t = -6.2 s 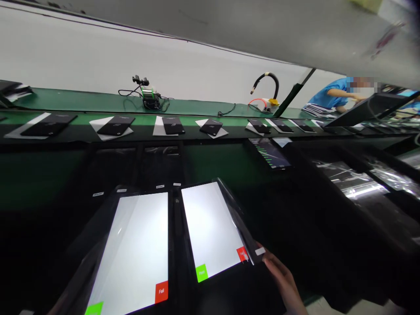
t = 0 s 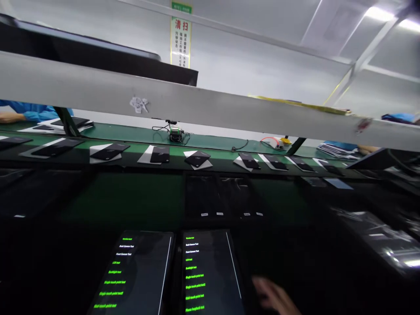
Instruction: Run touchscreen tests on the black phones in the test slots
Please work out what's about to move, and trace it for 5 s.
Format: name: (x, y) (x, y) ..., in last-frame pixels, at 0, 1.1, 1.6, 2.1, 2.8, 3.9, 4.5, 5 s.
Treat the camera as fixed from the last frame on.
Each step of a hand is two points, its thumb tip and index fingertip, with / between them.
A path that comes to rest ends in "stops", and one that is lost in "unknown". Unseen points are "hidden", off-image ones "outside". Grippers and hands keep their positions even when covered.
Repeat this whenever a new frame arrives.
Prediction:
black tablet: (135, 273) hidden (165, 187) stops
black two-slot tray: (224, 198) (241, 193) (222, 228) (196, 277) (198, 293) (202, 292) stops
black tablet: (205, 197) (217, 196) (195, 232) (168, 276) (166, 291) (160, 291) (159, 286) (158, 282)
black tablet: (244, 197) (262, 188) (245, 228) (224, 276) (226, 290) (229, 282) (229, 280) (230, 278)

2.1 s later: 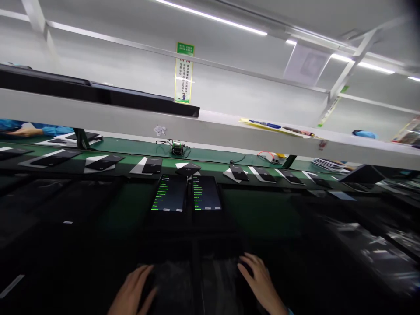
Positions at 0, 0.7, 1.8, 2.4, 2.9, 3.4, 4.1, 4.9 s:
black two-slot tray: (196, 284) (198, 299) (202, 281) stops
black tablet: (167, 289) (164, 305) (159, 302) (159, 295) (160, 288) (164, 284) (160, 289) (154, 297)
black tablet: (223, 287) (225, 302) (228, 294) (228, 290) (228, 286) (224, 290) (223, 292) (227, 299)
left hand: (152, 284)/(152, 265) (170, 261)/(162, 246) unknown
right hand: (240, 264)/(239, 257) (227, 251)/(229, 240) (243, 292)/(248, 282) unknown

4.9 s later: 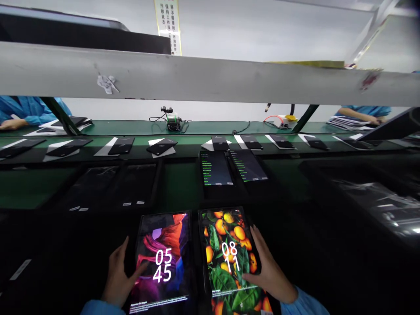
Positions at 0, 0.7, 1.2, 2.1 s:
left hand: (142, 258)/(125, 240) (144, 276)/(128, 244) (134, 252)/(126, 243) outside/(142, 285)
right hand: (243, 270)/(253, 228) (249, 245)/(257, 223) (230, 257)/(225, 234) outside/(238, 303)

